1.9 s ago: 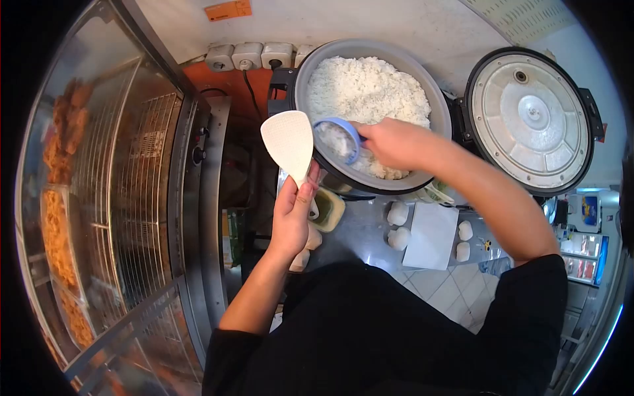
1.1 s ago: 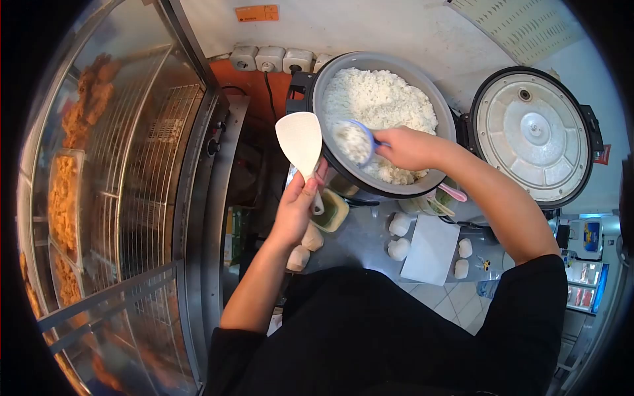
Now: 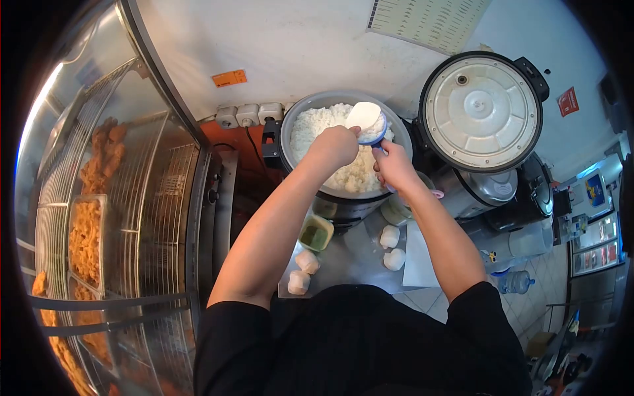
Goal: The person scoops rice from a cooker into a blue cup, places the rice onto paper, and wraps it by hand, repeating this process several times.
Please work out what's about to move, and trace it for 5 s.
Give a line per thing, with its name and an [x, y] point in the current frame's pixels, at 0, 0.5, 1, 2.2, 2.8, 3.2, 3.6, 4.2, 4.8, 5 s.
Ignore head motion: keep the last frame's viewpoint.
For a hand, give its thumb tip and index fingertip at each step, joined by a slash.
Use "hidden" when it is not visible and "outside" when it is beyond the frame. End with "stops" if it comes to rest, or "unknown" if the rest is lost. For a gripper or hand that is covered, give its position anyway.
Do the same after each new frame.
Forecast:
white rice paddle: [361, 119] [339, 129] [319, 139] stops
blue rice scoop cup: [373, 132] [421, 154] [430, 252] [484, 231] stops
rice ball portion: [374, 127] [425, 146] hidden [431, 269] [431, 269] [431, 269] [431, 269] [431, 269] [427, 272] [424, 270]
white wrapping paper sheet: [418, 259] [418, 259] [418, 259] [418, 259] [431, 253] [427, 261] [425, 263] [426, 264] [423, 272] [420, 271]
left hand: [354, 136]/[352, 130] [319, 132]/[313, 120] [416, 281]/[418, 272] [419, 264]/[421, 260] [422, 274]/[425, 268] [419, 273]/[415, 272] [418, 264]/[415, 261] [421, 251]/[423, 244] [418, 283]/[422, 277] [411, 271]/[409, 268]
right hand: [374, 150]/[368, 148] [431, 174]/[419, 182] [438, 270]/[440, 254] [438, 284]/[438, 269] [450, 276]/[450, 272] [447, 268]/[448, 270] [444, 262]/[446, 254] [445, 253]/[442, 249] [444, 280]/[443, 276] [439, 270]/[440, 265]

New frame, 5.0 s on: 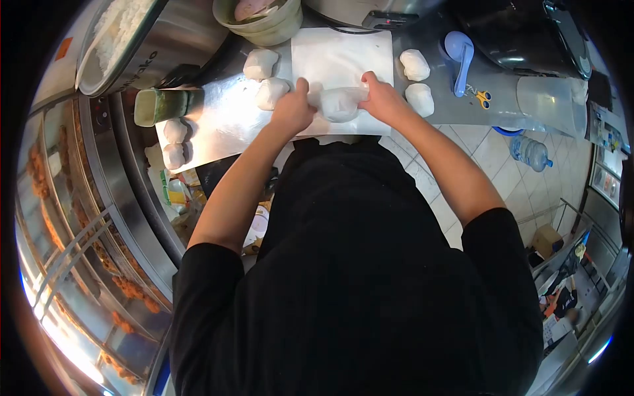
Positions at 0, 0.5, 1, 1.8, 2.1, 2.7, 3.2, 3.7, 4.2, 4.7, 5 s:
white rice paddle: [97, 42] [97, 42] [97, 42] [97, 42] [97, 42] [93, 33] [101, 97] [90, 97] [82, 47] hidden [99, 35]
blue rice scoop cup: [461, 51] [461, 51] [461, 51] [461, 50] [484, 60] outside [137, 15] [118, 46] [109, 12] outside [103, 16]
rice ball portion: [338, 104] [339, 107] [354, 100] [235, 118] [237, 99] stops
rice ball portion: hidden hidden hidden hidden hidden hidden hidden [119, 47] [107, 6] outside [106, 10]
white wrapping paper sheet: [338, 104] [340, 107] [355, 100] hidden hidden hidden hidden hidden hidden hidden hidden
left hand: [307, 107]/[307, 103] [319, 114]/[319, 108] [361, 108]/[330, 94] [254, 108]/[224, 112] [247, 99]/[214, 97] [82, 56]/[82, 55] [93, 118]/[105, 114] [84, 117]/[94, 116] [71, 72]/[84, 81] [93, 34]/[106, 21] [95, 52]/[102, 45]
right hand: [360, 104]/[366, 95] [356, 128]/[360, 111] [366, 132]/[364, 118] [464, 63]/[484, 57] [479, 75]/[494, 72] unknown

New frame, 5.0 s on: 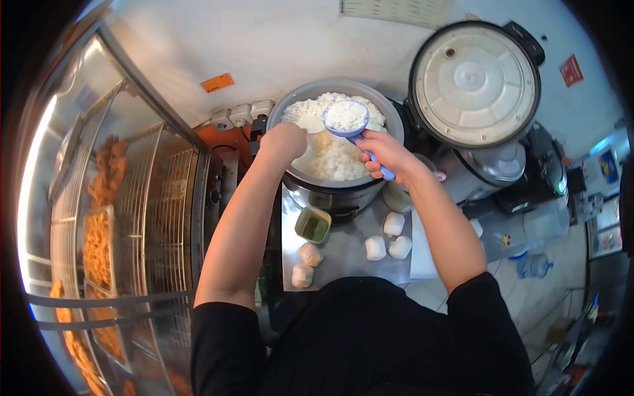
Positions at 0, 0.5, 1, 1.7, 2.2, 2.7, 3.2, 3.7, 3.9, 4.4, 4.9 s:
white rice paddle: [308, 126] [315, 148] stops
blue rice scoop cup: [348, 122] [368, 120] [472, 216] [497, 208] stops
rice ball portion: [346, 116] [363, 113] [467, 211] [438, 240] stops
white wrapping paper sheet: [423, 252] [423, 252] [423, 252] [423, 252] [439, 241] [442, 239] [444, 240] [447, 241] [445, 243] [435, 246] [435, 248]
left hand: [297, 138]/[295, 135] [404, 252]/[408, 246] [431, 272]/[432, 264] [432, 274]/[434, 263] [433, 267]/[432, 266] [434, 257]/[434, 255] [436, 253]/[434, 248] [429, 260]/[430, 256] [430, 272]/[434, 267] [424, 246]/[417, 247] [423, 242]/[423, 232]
right hand: [357, 142]/[351, 141] [382, 139]/[380, 148] [482, 231]/[477, 219] [499, 219]/[504, 206] [454, 226]/[459, 215] [453, 264]/[459, 248] [454, 269]/[455, 258] [461, 266]/[464, 254] [460, 270]/[460, 266] [453, 243]/[455, 245] [448, 238]/[447, 225]

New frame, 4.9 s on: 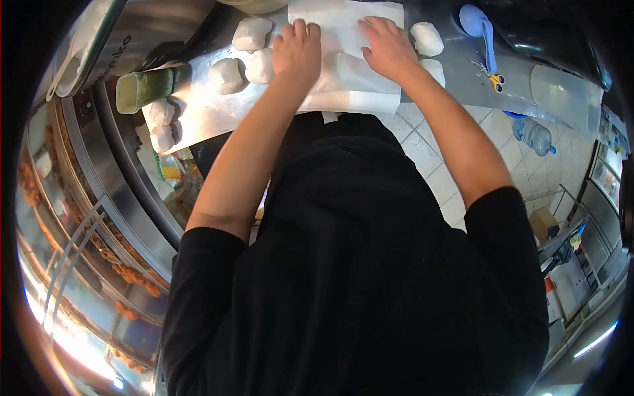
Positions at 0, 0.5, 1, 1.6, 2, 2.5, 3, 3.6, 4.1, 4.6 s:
blue rice scoop cup: [477, 27] [477, 27] [477, 27] [477, 27] [477, 27] [477, 27] [477, 27] [477, 27] [475, 18] [384, 68]
rice ball portion: [335, 72] [335, 72] [341, 78] [341, 76] [342, 77] [349, 72] [356, 67] [323, 90] [188, 79] [203, 80]
white wrapping paper sheet: [342, 61] [341, 69] [341, 78] [341, 76] [342, 77] [348, 72] [354, 67] hidden hidden hidden
left hand: [307, 52]/[306, 37] [309, 60]/[313, 56] [311, 97]/[316, 87] [317, 80]/[313, 76] [317, 81]/[316, 80] [338, 87]/[330, 70] [361, 73]/[339, 61] [350, 97]/[326, 79] [206, 72]/[177, 90] unknown
right hand: [365, 45]/[361, 24] [377, 60]/[370, 59] [370, 101]/[365, 87] [362, 87]/[365, 77] [364, 98]/[365, 76] [367, 105]/[365, 80] [375, 92]/[366, 71] [349, 99]/[330, 93] [480, 39]/[491, 26] [375, 89]/[373, 83]

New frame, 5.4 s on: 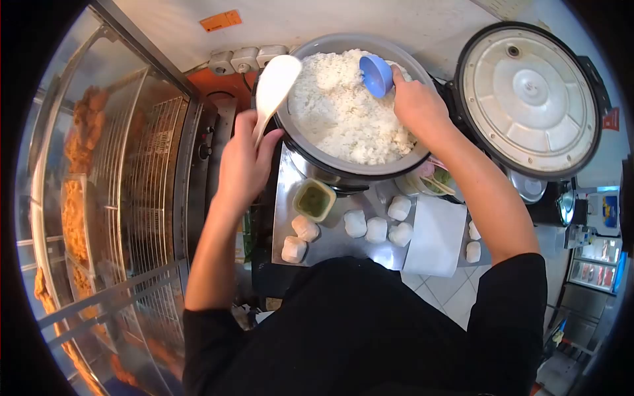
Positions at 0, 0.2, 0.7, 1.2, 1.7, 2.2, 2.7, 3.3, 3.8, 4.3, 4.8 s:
white rice paddle: [273, 91] [240, 139] [278, 146] [353, 104] [368, 71] [337, 74] [313, 112] stops
blue rice scoop cup: [376, 76] [354, 78] [313, 115] [388, 98] [380, 79] [400, 94] [503, 214] [474, 236] [499, 217] stops
rice ball portion: hidden hidden [307, 117] [386, 83] [378, 69] [400, 86] [506, 211] [448, 243] stops
left hand: [269, 130]/[260, 128] [259, 158]/[271, 161] [278, 166]/[292, 176] [333, 122]/[320, 145] [361, 87]/[343, 104] [333, 89]/[315, 87] [426, 255]/[429, 253] [419, 274]/[422, 264] [427, 270]/[427, 262] [422, 266]/[422, 262] [425, 264]/[423, 262]
right hand: [407, 93]/[397, 68] [386, 93]/[374, 68] [335, 117]/[330, 113] [380, 122]/[372, 116] [379, 109]/[375, 94] [404, 128]/[396, 118] [499, 236]/[487, 240] [477, 254]/[487, 243] [551, 263]/[544, 235] [580, 328]/[581, 294] [580, 327]/[581, 303]

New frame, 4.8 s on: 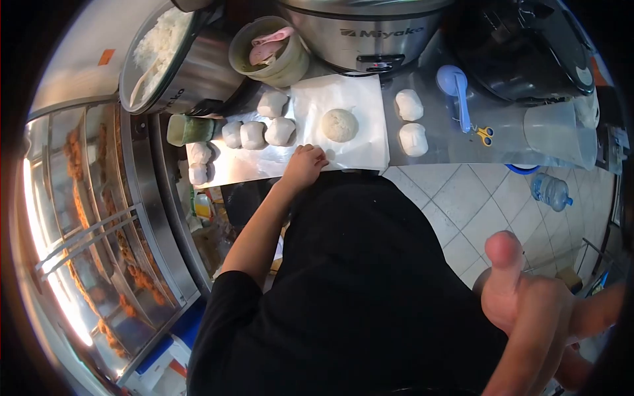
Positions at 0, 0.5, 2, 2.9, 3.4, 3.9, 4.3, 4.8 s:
rice ball portion: [339, 125] [339, 125] [339, 125] [337, 142] [335, 141] [337, 139] [337, 138] [350, 137]
white wrapping paper sheet: [340, 124] [340, 124] [339, 129] [340, 141] [337, 142] [339, 140] [339, 139] [350, 137]
left hand: [325, 163]/[322, 159] [320, 155]/[321, 155] [315, 129]/[310, 121] [309, 148]/[314, 145] [312, 152]/[314, 146] [314, 137]/[315, 136] [331, 150]/[320, 139] [352, 135]/[332, 130]

